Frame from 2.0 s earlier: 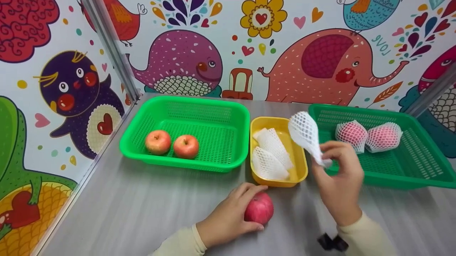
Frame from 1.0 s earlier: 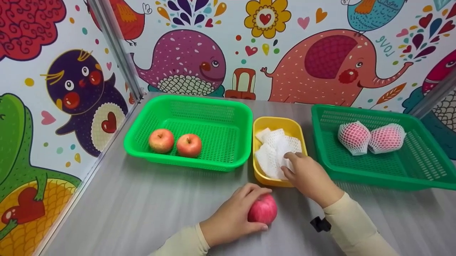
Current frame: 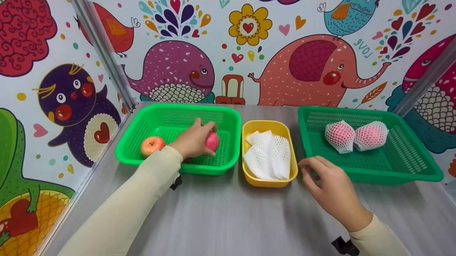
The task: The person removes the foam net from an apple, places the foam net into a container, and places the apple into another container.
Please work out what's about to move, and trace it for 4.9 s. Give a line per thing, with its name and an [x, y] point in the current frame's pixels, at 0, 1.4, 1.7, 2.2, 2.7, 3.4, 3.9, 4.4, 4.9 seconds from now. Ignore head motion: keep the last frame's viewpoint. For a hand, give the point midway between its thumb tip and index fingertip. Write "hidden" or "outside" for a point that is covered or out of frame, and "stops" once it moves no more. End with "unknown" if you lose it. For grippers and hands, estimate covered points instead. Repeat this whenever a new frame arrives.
pinkish-red apple: [211, 142] [212, 152] [206, 152] stops
left hand: [217, 146] [218, 148] [218, 157] [216, 176] [208, 183] [207, 189] [200, 190] [196, 189] [193, 193]
right hand: [300, 173] [309, 170] [307, 169] [324, 154] [347, 138] [341, 127] [337, 126] [329, 136] [328, 136]

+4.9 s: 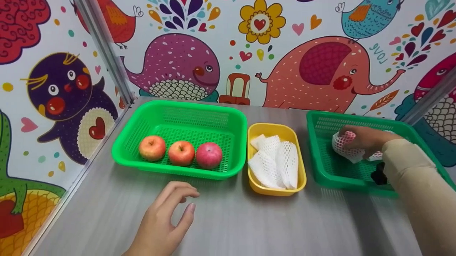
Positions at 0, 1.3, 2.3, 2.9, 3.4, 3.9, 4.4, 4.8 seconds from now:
red apple: [347, 144] [309, 178] [285, 218] [277, 219] [276, 220] [277, 218] [274, 218] [273, 219]
white foam net: [348, 146] [310, 183] [290, 220] [283, 220] [284, 221] [287, 219] [287, 222] [293, 222]
left hand: [197, 203] [250, 203] [286, 216] [279, 223] [280, 224] [280, 221] stops
right hand: [338, 145] [312, 175] [287, 216] [283, 219] [286, 222] [283, 218] [288, 225] [295, 222]

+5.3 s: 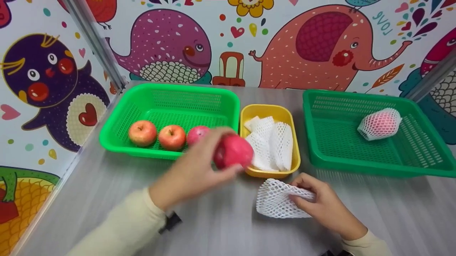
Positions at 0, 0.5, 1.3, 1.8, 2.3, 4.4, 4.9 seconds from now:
red apple: [234, 153] [162, 101] [153, 113] stops
white foam net: [281, 199] [277, 199] [271, 138] [258, 144] [253, 146] [262, 149] [262, 149]
white foam net: [379, 124] [379, 124] [379, 124] [379, 124] [379, 124] [374, 128] [372, 117]
left hand: [238, 153] [168, 101] [157, 115] [164, 96] [179, 134] unknown
right hand: [290, 197] [286, 198] [280, 149] [253, 163] [249, 163] [378, 133] [374, 127]

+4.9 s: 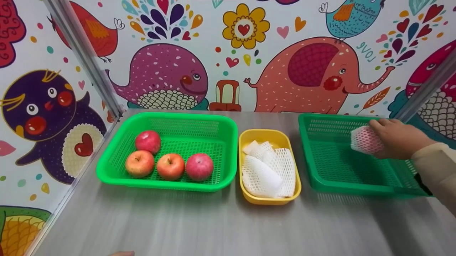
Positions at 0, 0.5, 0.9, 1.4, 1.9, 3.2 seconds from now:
red apple: [368, 140] [321, 146] [269, 223] [269, 238] [263, 235] hidden
white foam net: [366, 140] [319, 146] [267, 224] [268, 238] [266, 235] hidden
right hand: [370, 149] [324, 160] [271, 232] [266, 251] [272, 239] unknown

